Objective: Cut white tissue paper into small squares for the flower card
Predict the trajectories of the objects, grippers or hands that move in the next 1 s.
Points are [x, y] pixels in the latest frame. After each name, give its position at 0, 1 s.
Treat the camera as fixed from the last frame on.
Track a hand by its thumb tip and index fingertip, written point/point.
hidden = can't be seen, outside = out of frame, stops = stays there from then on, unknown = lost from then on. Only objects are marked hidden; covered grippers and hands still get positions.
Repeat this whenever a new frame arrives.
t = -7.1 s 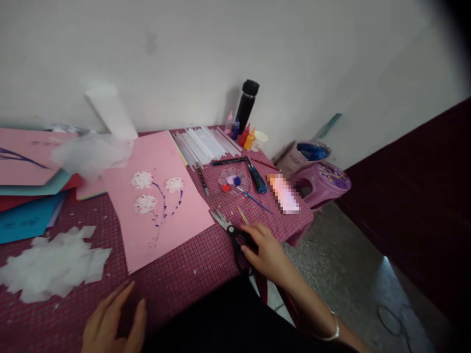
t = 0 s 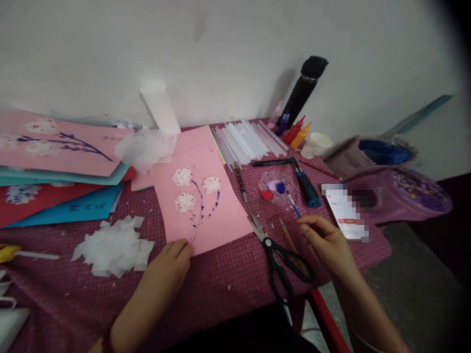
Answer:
pink flower card: [199, 202] [209, 226]
left hand: [182, 254]/[194, 251] [184, 302]/[194, 292]
right hand: [301, 226]/[297, 223] [242, 211]/[232, 213]

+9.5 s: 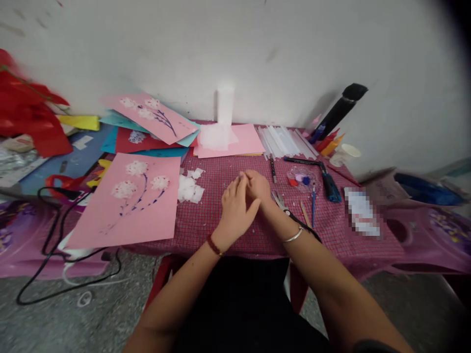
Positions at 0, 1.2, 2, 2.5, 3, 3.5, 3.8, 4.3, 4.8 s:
pink flower card: [132, 199] [128, 198] hidden hidden [226, 190] [242, 197] [244, 196] stops
black-handled scissors: [288, 213] [288, 213] [288, 213] [288, 213] [288, 213] [288, 213] [288, 213] [278, 218] [308, 204]
crumpled paint-stained tissue: hidden [209, 164] [190, 157] stops
left hand: [257, 201]/[247, 179] [132, 250]/[137, 233] unknown
right hand: [235, 180]/[237, 174] [205, 167]/[205, 162] [188, 191]/[181, 184] [218, 204]/[210, 197] [269, 213]/[262, 201] [277, 217]/[269, 207] [276, 220]/[268, 213] [288, 218]/[285, 207] [311, 193]/[306, 179]

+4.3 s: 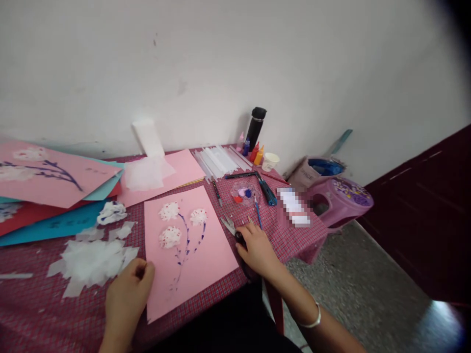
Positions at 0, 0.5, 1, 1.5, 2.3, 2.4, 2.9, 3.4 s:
black-handled scissors: [238, 236] [255, 215] [217, 187] [188, 166] stops
right hand: [240, 242]/[235, 232] [250, 213]/[243, 200] unknown

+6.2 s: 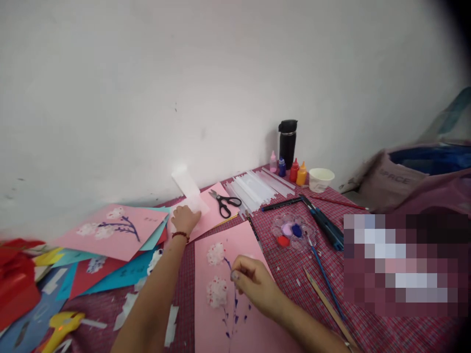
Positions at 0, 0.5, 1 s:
white tissue paper sheet: hidden [168, 208] [213, 206]

